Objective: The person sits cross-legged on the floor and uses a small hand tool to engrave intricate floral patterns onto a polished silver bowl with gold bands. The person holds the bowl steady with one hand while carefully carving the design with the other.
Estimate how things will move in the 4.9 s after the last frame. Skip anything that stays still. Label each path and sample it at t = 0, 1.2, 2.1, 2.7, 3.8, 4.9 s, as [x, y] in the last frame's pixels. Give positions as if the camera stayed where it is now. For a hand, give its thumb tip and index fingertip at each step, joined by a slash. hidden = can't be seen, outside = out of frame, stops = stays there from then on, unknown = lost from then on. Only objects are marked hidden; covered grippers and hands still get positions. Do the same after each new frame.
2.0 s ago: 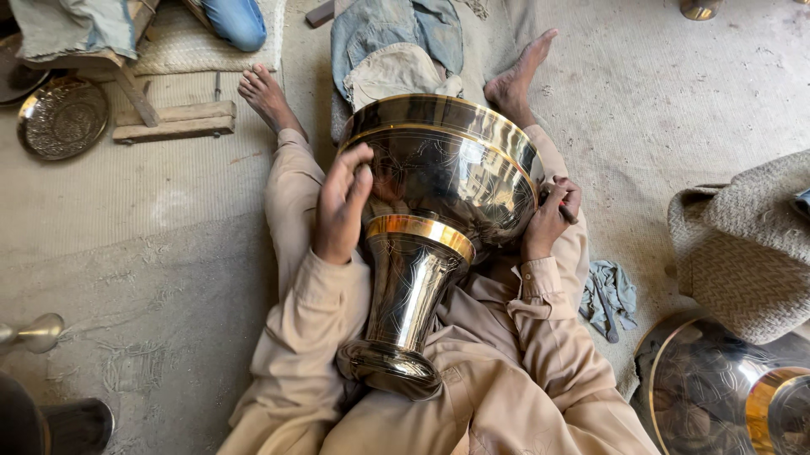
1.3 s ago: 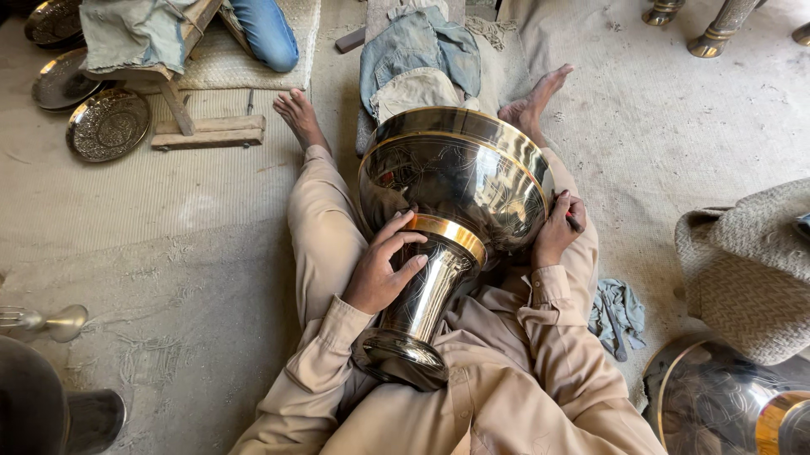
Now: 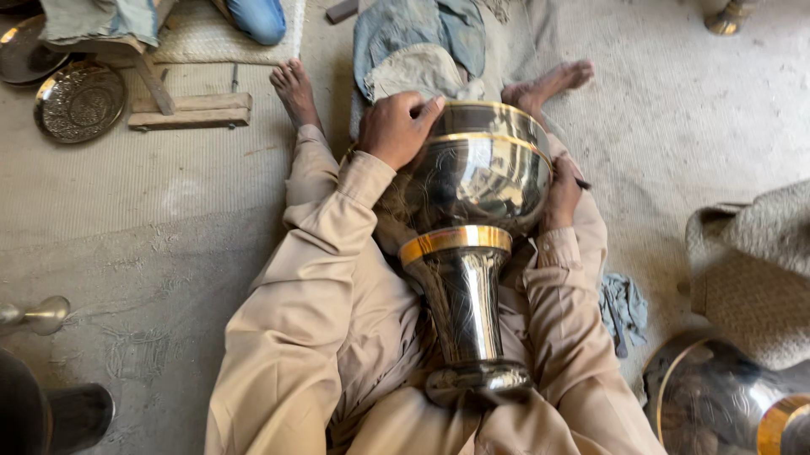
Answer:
red-handled engraving tool: [577, 181] [505, 189] [515, 174] [536, 197] [530, 206] [519, 216]
right hand: [568, 141]/[555, 142] [480, 184]/[487, 179] [488, 180]/[491, 172] [504, 186]/[512, 186] [505, 186]/[512, 194] [493, 197]/[510, 207]

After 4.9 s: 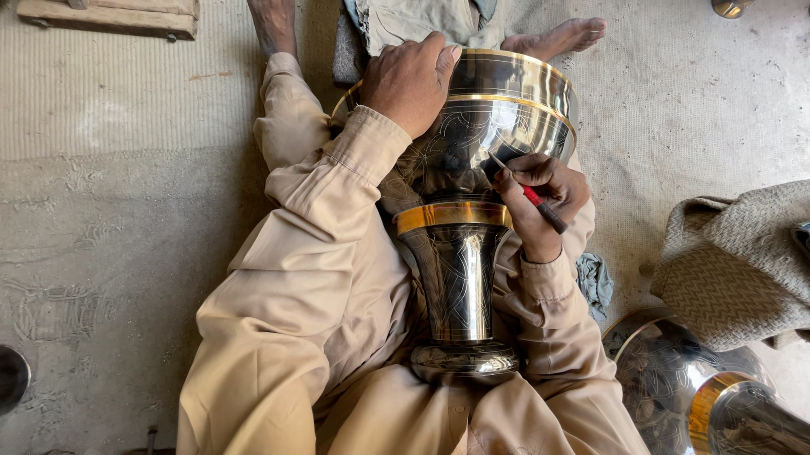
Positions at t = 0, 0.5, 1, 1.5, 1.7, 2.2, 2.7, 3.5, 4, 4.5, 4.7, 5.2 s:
red-handled engraving tool: [530, 195] [532, 185] [528, 162] [537, 154] [536, 152] [539, 151] [549, 186] [543, 186] [543, 191] [528, 202] stops
right hand: [504, 170]/[520, 184] [507, 167]/[517, 164] [499, 153]/[512, 148] [504, 151]/[511, 141] [504, 151]/[510, 140] [509, 156]/[513, 149] [518, 174]/[525, 170] [522, 156]/[526, 163] [522, 164]/[527, 175] [513, 173]/[518, 182] stops

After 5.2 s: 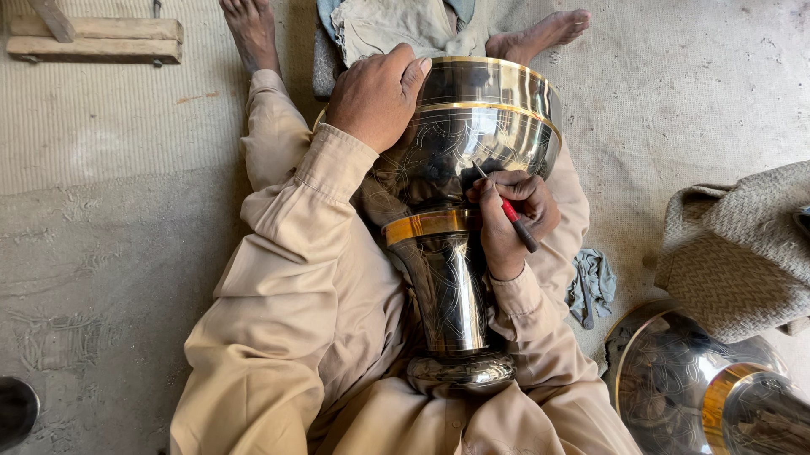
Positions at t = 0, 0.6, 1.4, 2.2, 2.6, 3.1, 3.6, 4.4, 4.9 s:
red-handled engraving tool: [508, 209] [512, 215] [513, 210] [495, 226] [487, 233] [475, 237] [528, 207] [522, 195] [527, 197]
right hand: [492, 181]/[498, 192] [494, 186]/[504, 195] [488, 184]/[499, 197] [473, 200]/[488, 212] [464, 203]/[479, 217] [456, 217]/[474, 225] [504, 192]/[516, 193] [495, 182]/[506, 182] [499, 188]/[506, 185]

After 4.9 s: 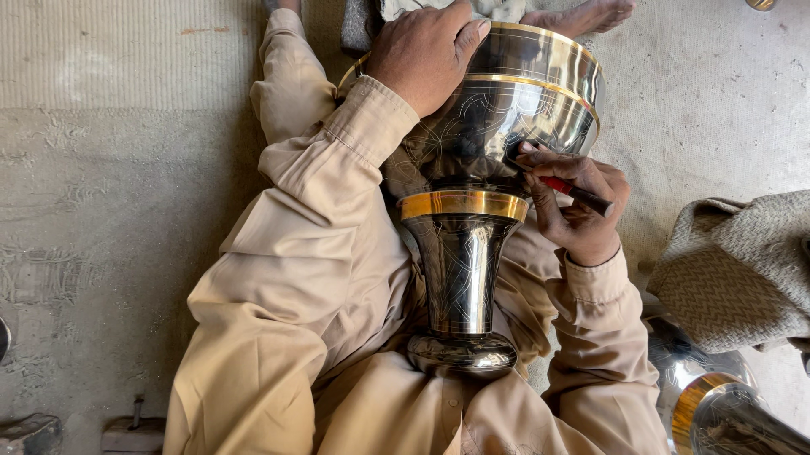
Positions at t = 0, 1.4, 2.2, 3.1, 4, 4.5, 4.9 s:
silver pedestal bowl with gold bands: [467, 171] [468, 171] [467, 169] [460, 162] [474, 172] [473, 177] [481, 159]
red-handled engraving tool: [559, 186] [568, 200] [561, 227] [469, 294] [514, 291] [530, 287] [532, 267]
left hand: [487, 27]/[458, 37] [485, 26]/[458, 36] [481, 24]/[456, 32] [378, 24]/[359, 43] [402, 61]/[379, 72] [492, 49]/[444, 66] [519, 15]/[475, 28]
right hand: [531, 172]/[540, 170] [541, 185]/[543, 185] [527, 222]/[526, 215] [448, 299]/[450, 296] [489, 287]/[493, 287] [505, 280]/[513, 276] [510, 263]/[517, 260]

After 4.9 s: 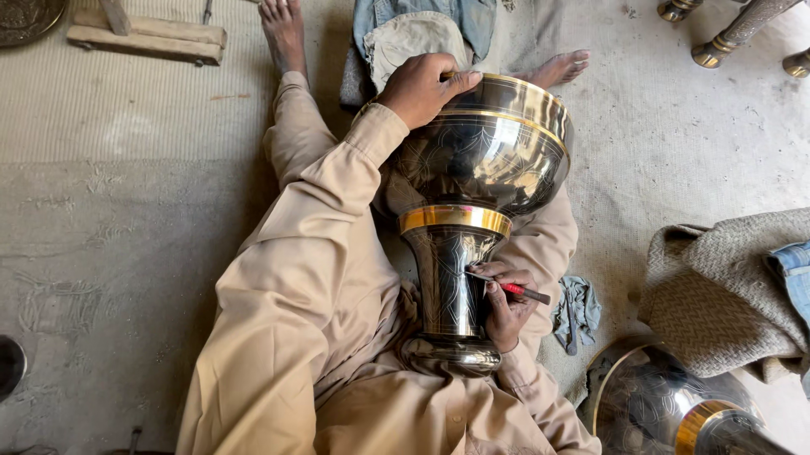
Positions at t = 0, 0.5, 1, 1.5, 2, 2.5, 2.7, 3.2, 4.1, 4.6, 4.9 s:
red-handled engraving tool: [511, 288] [535, 239] [516, 187] [522, 180] [527, 180] [535, 208] [528, 210] [531, 205] [525, 215] [519, 219] [516, 220]
left hand: [481, 78]/[449, 89] [482, 91]/[462, 90] [482, 95]/[463, 93] [480, 100]/[462, 94] [480, 102]/[460, 96] [475, 103]/[457, 93] stops
right hand: [491, 285]/[498, 283] [511, 225]/[513, 225] [493, 177]/[501, 174] [496, 177]/[502, 171] [502, 181]/[503, 175] [509, 195]/[518, 195] [506, 194]/[518, 198] [511, 181]/[517, 188] [508, 189]/[515, 197] [498, 194]/[512, 208] [494, 198]/[510, 209]

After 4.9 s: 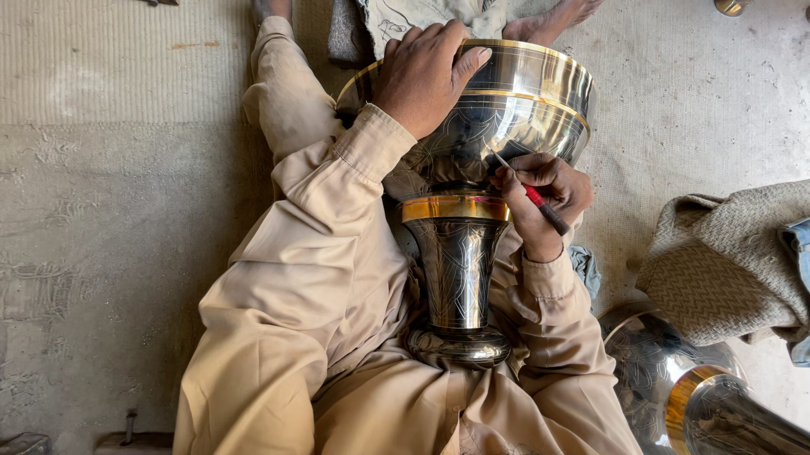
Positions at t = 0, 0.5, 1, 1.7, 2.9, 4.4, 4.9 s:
red-handled engraving tool: [533, 195] [544, 180] [531, 168] [543, 159] [539, 195] [531, 203] [524, 207]
right hand: [509, 169]/[525, 182] [520, 162]/[533, 160] [503, 152]/[516, 153] [509, 155]/[519, 148] [520, 167]/[533, 177] [516, 170]/[522, 183] [506, 175]/[513, 189]

